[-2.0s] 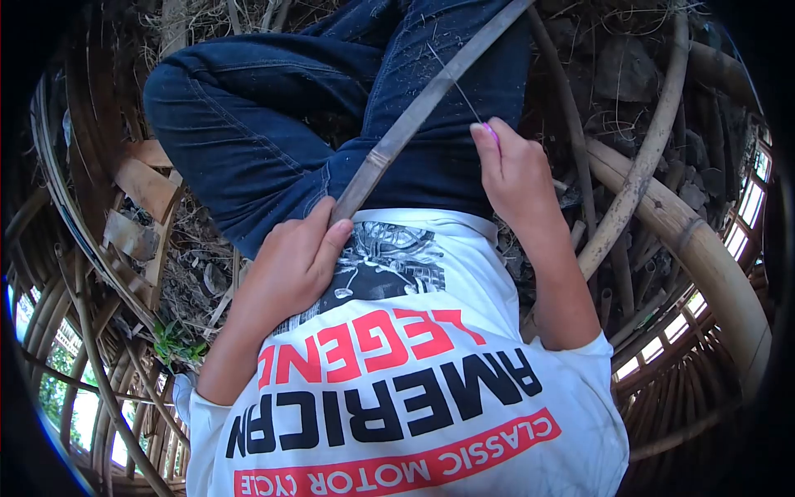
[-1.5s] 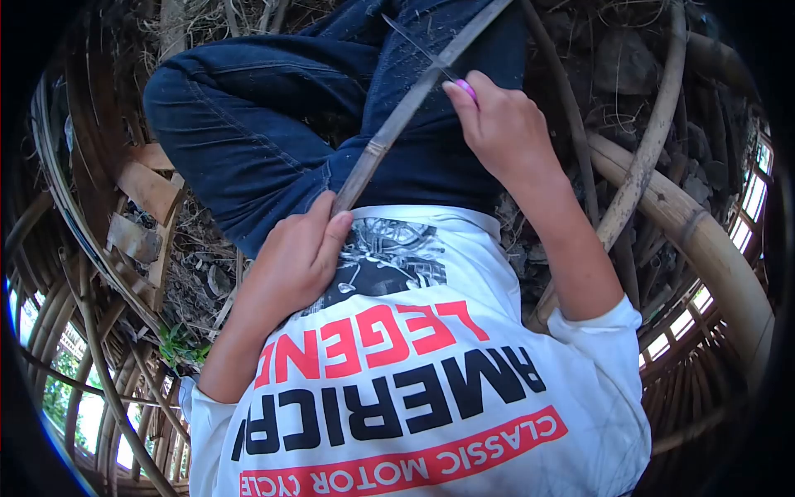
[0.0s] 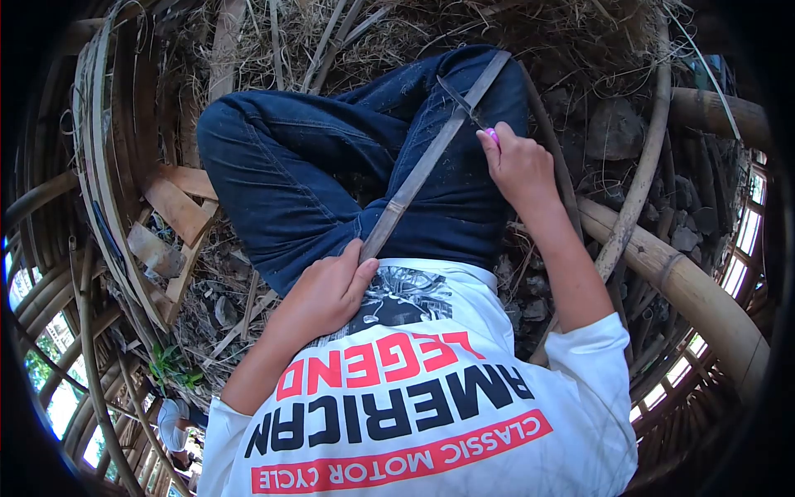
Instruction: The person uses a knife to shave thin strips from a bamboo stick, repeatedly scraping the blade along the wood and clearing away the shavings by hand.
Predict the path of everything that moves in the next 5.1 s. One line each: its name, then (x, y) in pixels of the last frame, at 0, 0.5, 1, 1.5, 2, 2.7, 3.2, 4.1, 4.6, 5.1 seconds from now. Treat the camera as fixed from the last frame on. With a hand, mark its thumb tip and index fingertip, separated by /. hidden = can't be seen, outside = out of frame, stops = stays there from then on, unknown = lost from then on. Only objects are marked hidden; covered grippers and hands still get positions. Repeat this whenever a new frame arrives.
flat bamboo stick: (416, 180) (415, 179) (404, 163) (407, 172) (410, 176) (413, 175) (416, 173) (414, 168) (408, 174) (402, 169)
pink-handled knife: (472, 116) (510, 64) (563, 49) (490, 107) (455, 138) (456, 134) (452, 139) (442, 134) (450, 140) (440, 107)
left hand: (372, 256)/(361, 259) (371, 256)/(362, 257) (363, 251)/(356, 243) (375, 270)/(365, 256) (373, 267)/(363, 265) (372, 268)/(363, 263) (370, 267)/(363, 259) (364, 270)/(365, 257) (359, 267)/(364, 247) (363, 269)/(368, 248)
right hand: (481, 131)/(501, 142) (518, 73)/(533, 87) (561, 55)/(548, 76) (502, 132)/(493, 151) (468, 155)/(477, 165) (469, 152)/(474, 167) (465, 157)/(476, 170) (455, 150)/(475, 155) (460, 158)/(481, 164) (451, 122)/(473, 127)

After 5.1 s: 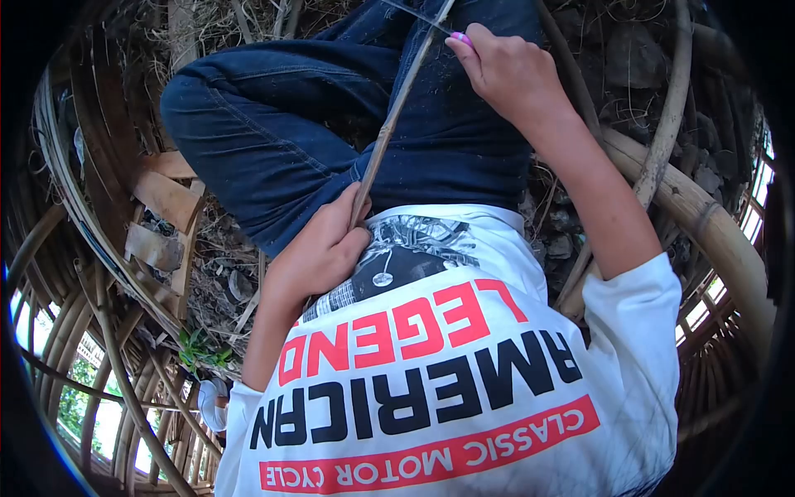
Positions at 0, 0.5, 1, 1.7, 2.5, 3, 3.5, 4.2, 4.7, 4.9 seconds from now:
flat bamboo stick: (399, 103) (417, 118) (424, 140) (421, 135) (410, 125) (415, 123) (418, 121) (420, 125) (402, 118) (413, 123)
pink-handled knife: (435, 25) (475, 42) (481, 71) (499, 28) (550, 21) (473, 51) (473, 50) (509, 16) (544, 1) (481, 32)
left hand: (366, 228)/(370, 202) (358, 247)/(364, 224) (359, 271)/(365, 245) (356, 266)/(363, 243) (355, 251)/(360, 226) (356, 254)/(361, 234) (361, 252)/(366, 223) (358, 254)/(368, 223) (351, 245)/(361, 209) (352, 248)/(365, 216)
right hand: (451, 41)/(479, 46) (483, 60)/(511, 67) (492, 92)/(513, 101) (506, 43)/(526, 52) (560, 36)/(553, 53) (495, 71)/(502, 99) (484, 68)/(507, 90) (518, 31)/(530, 54) (547, 10)/(548, 42) (501, 47)/(510, 87)

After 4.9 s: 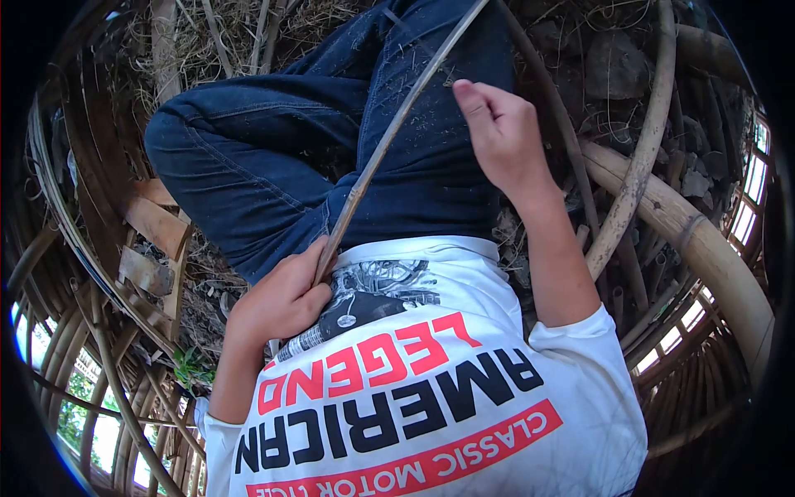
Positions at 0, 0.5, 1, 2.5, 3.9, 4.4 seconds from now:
flat bamboo stick: (376, 159) (377, 156) (379, 161) (376, 164) (368, 156) (354, 201)
pink-handled knife: (437, 65) (427, 71) (442, 74) (429, 63) (433, 52) (438, 98)
left hand: (321, 284)/(333, 252) (326, 283)/(335, 253) (325, 280)/(333, 247) (330, 278)/(335, 254) (325, 275)/(328, 256) (298, 326)/(314, 294)
right hand: (456, 81)/(472, 118) (442, 86)/(462, 117) (459, 86)/(473, 120) (440, 78)/(464, 100) (446, 68)/(477, 87) (445, 115)/(477, 137)

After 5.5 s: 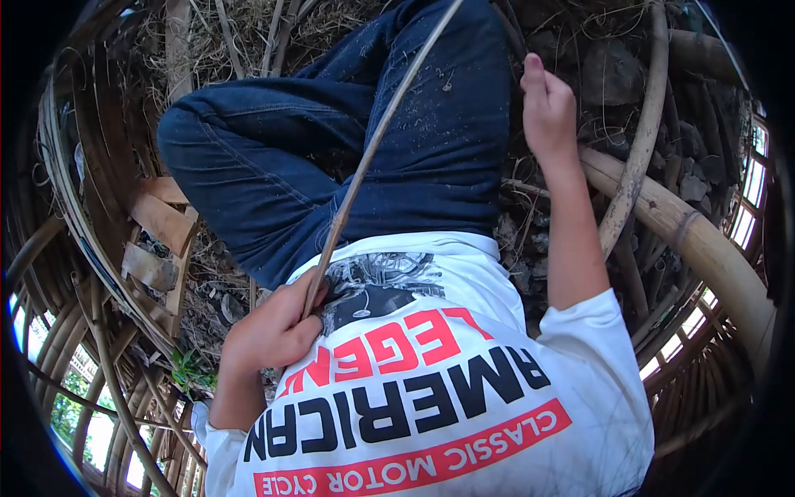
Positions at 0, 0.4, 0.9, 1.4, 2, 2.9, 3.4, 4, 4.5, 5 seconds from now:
flat bamboo stick: (355, 184) (366, 192) (382, 162) (386, 143) (325, 109) (321, 109) (332, 102) (361, 191) (364, 196) (363, 204)
pink-handled knife: (518, 47) (501, 58) (514, 63) (535, 62) (491, 42) (493, 38) (492, 39) (457, 112) (445, 123) (440, 120)
left hand: (316, 318)/(326, 288) (311, 323)/(324, 286) (333, 266)/(313, 246) (336, 221)/(312, 218) (289, 168)/(312, 191) (289, 161)/(298, 188) (298, 162)/(301, 187) (310, 248)/(305, 265) (317, 250)/(312, 272) (320, 254)/(317, 275)
right hand: (519, 56)/(523, 91) (470, 89)/(470, 85) (511, 100)/(481, 108) (548, 87)/(534, 97) (494, 53)/(489, 67) (495, 51)/(492, 68) (494, 51)/(491, 68) (477, 129)/(471, 151) (455, 134)/(468, 156) (444, 131)/(470, 151)

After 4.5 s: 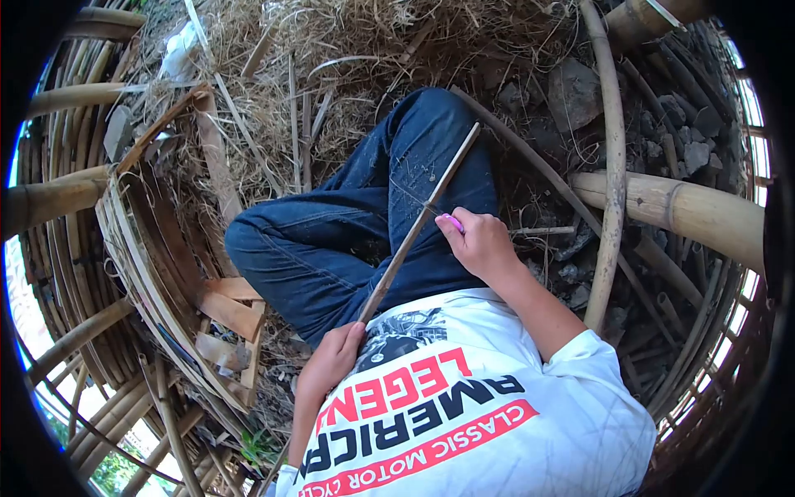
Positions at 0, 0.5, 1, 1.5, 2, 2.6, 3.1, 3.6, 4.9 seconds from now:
flat bamboo stick: (389, 276) (390, 281) (391, 285) (392, 286) (388, 286) (390, 287) (367, 294) (340, 270) (345, 270)
pink-handled knife: (432, 209) (430, 206) (434, 207) (440, 200) (460, 159) (469, 155) (550, 75) (497, 104) (382, 154)
left hand: (360, 320)/(361, 338) (363, 322)/(364, 339) (366, 323)/(368, 340) (366, 324)/(369, 339) (365, 328)/(367, 342) (362, 329)/(364, 341) (349, 339)/(354, 352) (326, 324)/(337, 346) (322, 338)/(338, 350)
right hand: (439, 216)/(458, 227) (434, 215)/(461, 222) (437, 216)/(465, 217) (443, 209)/(472, 207) (466, 168)/(494, 169) (471, 165)/(497, 160) (547, 92)/(566, 104) (505, 114)/(496, 129) (386, 184)/(413, 185)

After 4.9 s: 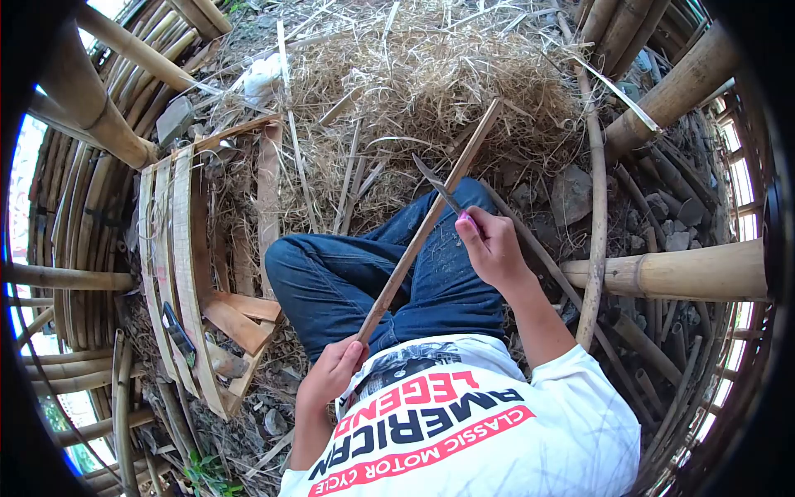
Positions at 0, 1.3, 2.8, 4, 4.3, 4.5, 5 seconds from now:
flat bamboo stick: (391, 288) (404, 337) (396, 332) (396, 334) (388, 350) (388, 338) (397, 324)
pink-handled knife: (452, 203) (447, 274) (502, 234) (466, 244) (533, 204) (527, 210) (508, 226)
left hand: (359, 339)/(365, 356) (380, 370)/(368, 381) (369, 366)/(362, 378) (370, 365)/(369, 382) (359, 379)/(354, 398) (355, 372)/(354, 396) (370, 353)/(365, 377)
right hand: (455, 218)/(463, 228) (451, 278)/(465, 289) (501, 239)/(503, 260) (468, 252)/(487, 257) (535, 211)/(540, 215) (580, 191)/(582, 208) (509, 233)/(513, 250)

